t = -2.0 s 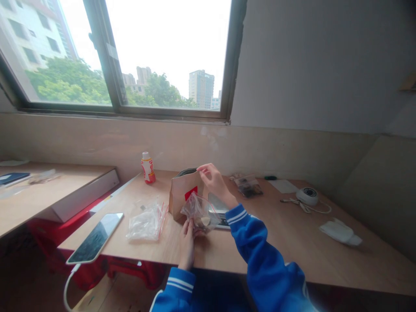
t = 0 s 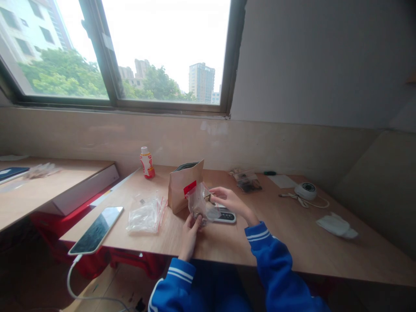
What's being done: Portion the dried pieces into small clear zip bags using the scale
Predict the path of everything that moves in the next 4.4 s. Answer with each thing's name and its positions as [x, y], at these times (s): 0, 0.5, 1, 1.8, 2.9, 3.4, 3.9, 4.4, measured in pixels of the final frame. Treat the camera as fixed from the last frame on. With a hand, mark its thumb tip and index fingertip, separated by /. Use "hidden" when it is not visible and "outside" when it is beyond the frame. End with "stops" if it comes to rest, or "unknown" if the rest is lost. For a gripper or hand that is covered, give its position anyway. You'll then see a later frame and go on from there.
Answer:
pale dried slices: [208, 198] [201, 165] [187, 166] [187, 164] hidden hidden hidden hidden
left hand: [201, 217]/[200, 210] [201, 217]/[201, 211] [202, 216]/[203, 212] [202, 216]/[203, 213] [199, 216]/[198, 210] [201, 218]/[199, 212] [199, 217]/[198, 218] [196, 216]/[195, 218]
right hand: [212, 199]/[208, 194] [206, 162]/[206, 159] [191, 163]/[192, 162] [190, 168]/[190, 173] [213, 182]/[207, 181] [204, 213]/[197, 212] [199, 217]/[198, 214] [216, 180]/[216, 177]

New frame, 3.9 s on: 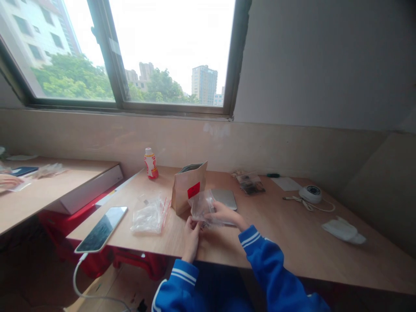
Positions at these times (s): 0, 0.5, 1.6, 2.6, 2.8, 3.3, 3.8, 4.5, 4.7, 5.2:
clear zip bag: [203, 209] [202, 208] [202, 210] [215, 210] [206, 221] [193, 218] [154, 210] stops
clear zip bag: [252, 185] [252, 185] [252, 185] [252, 185] [252, 185] [252, 185] [252, 184] [238, 204] [222, 221] [211, 226]
left hand: [202, 219]/[201, 219] [199, 218]/[198, 219] [199, 218]/[200, 221] [200, 217]/[204, 216] [196, 201]/[200, 205] [190, 216]/[189, 216] [144, 207]/[134, 203] [215, 223]/[214, 218] [208, 218]/[216, 221] [210, 226]/[207, 229]
right hand: [202, 218]/[201, 215] [219, 182]/[219, 179] [199, 167]/[193, 167] [223, 198]/[220, 197] [216, 206]/[211, 204] [223, 203]/[219, 200] [244, 192]/[244, 186] [246, 209]/[243, 207] [228, 229]/[223, 230] [223, 240]/[216, 241]

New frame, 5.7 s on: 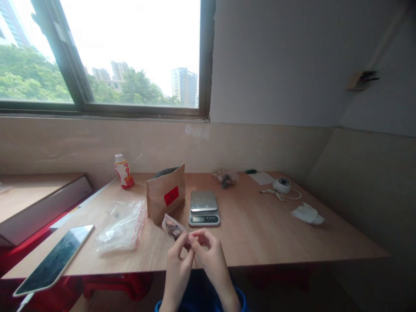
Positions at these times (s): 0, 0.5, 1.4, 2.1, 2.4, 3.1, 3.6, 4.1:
clear zip bag: [175, 231] [188, 223] [190, 221] [171, 219] stops
left hand: [195, 242]/[196, 247] [200, 240]/[195, 254] [185, 233]/[187, 221] [180, 230]/[179, 220] [179, 231]/[178, 222] [177, 229]/[177, 218] stops
right hand: [189, 235]/[188, 238] [198, 232]/[195, 237] [206, 204]/[207, 207] [184, 220]/[178, 220] [186, 221]/[177, 224] [185, 211]/[184, 212] [189, 225]/[182, 214] [188, 225]/[182, 224]

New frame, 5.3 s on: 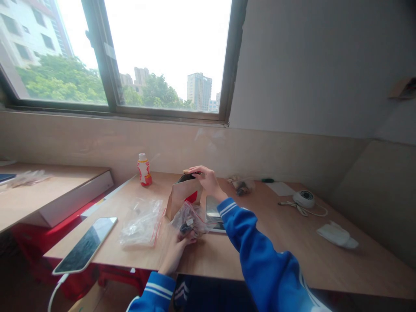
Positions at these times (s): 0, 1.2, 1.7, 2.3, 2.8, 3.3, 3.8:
dark dried pieces: hidden hidden hidden hidden hidden [195, 218] [206, 188]
left hand: [193, 231]/[194, 222] [191, 231]/[193, 223] [191, 232]/[191, 225] [194, 233]/[195, 227] [191, 230]/[195, 230] [187, 226]/[193, 227] [185, 223]/[194, 223]
right hand: [193, 173]/[190, 174] [202, 213]/[198, 211] [190, 231]/[185, 217] [188, 231]/[190, 219] [192, 231]/[190, 221] [199, 221]/[198, 217] [207, 191]/[209, 188]

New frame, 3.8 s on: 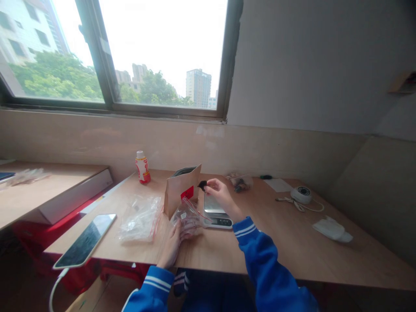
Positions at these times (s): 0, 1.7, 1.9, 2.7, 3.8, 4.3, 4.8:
clear zip bag: [189, 218] [188, 220] [188, 221] [189, 221] [142, 220] [142, 217] [142, 217]
clear zip bag: hidden hidden hidden [244, 180] [244, 180] [243, 190] [242, 206]
tan dried slice: hidden [198, 216] [201, 198] hidden hidden hidden hidden
right hand: [204, 187]/[206, 185] [193, 223]/[193, 224] [201, 198]/[201, 200] [199, 219]/[202, 203] [232, 187]/[230, 179] unknown

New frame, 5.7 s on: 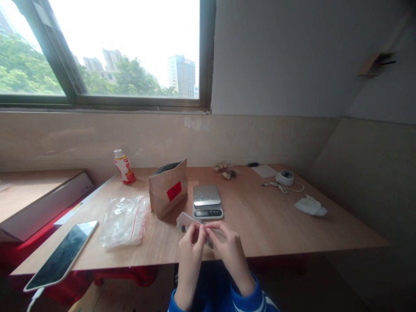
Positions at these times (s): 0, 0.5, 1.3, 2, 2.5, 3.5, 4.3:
clear zip bag: [192, 228] [201, 234] [208, 211] [177, 214] stops
brown dried pieces: hidden hidden hidden hidden [191, 207] [170, 168] hidden
left hand: [205, 227]/[206, 235] [202, 232]/[203, 244] [185, 231]/[193, 232] [185, 219]/[183, 211] [182, 219]/[182, 214] [179, 218]/[179, 213] unknown
right hand: [207, 229]/[205, 230] [207, 235]/[204, 240] [220, 195]/[220, 198] [187, 214]/[184, 213] [187, 219]/[183, 211] [174, 168]/[166, 164] [189, 209]/[184, 211]

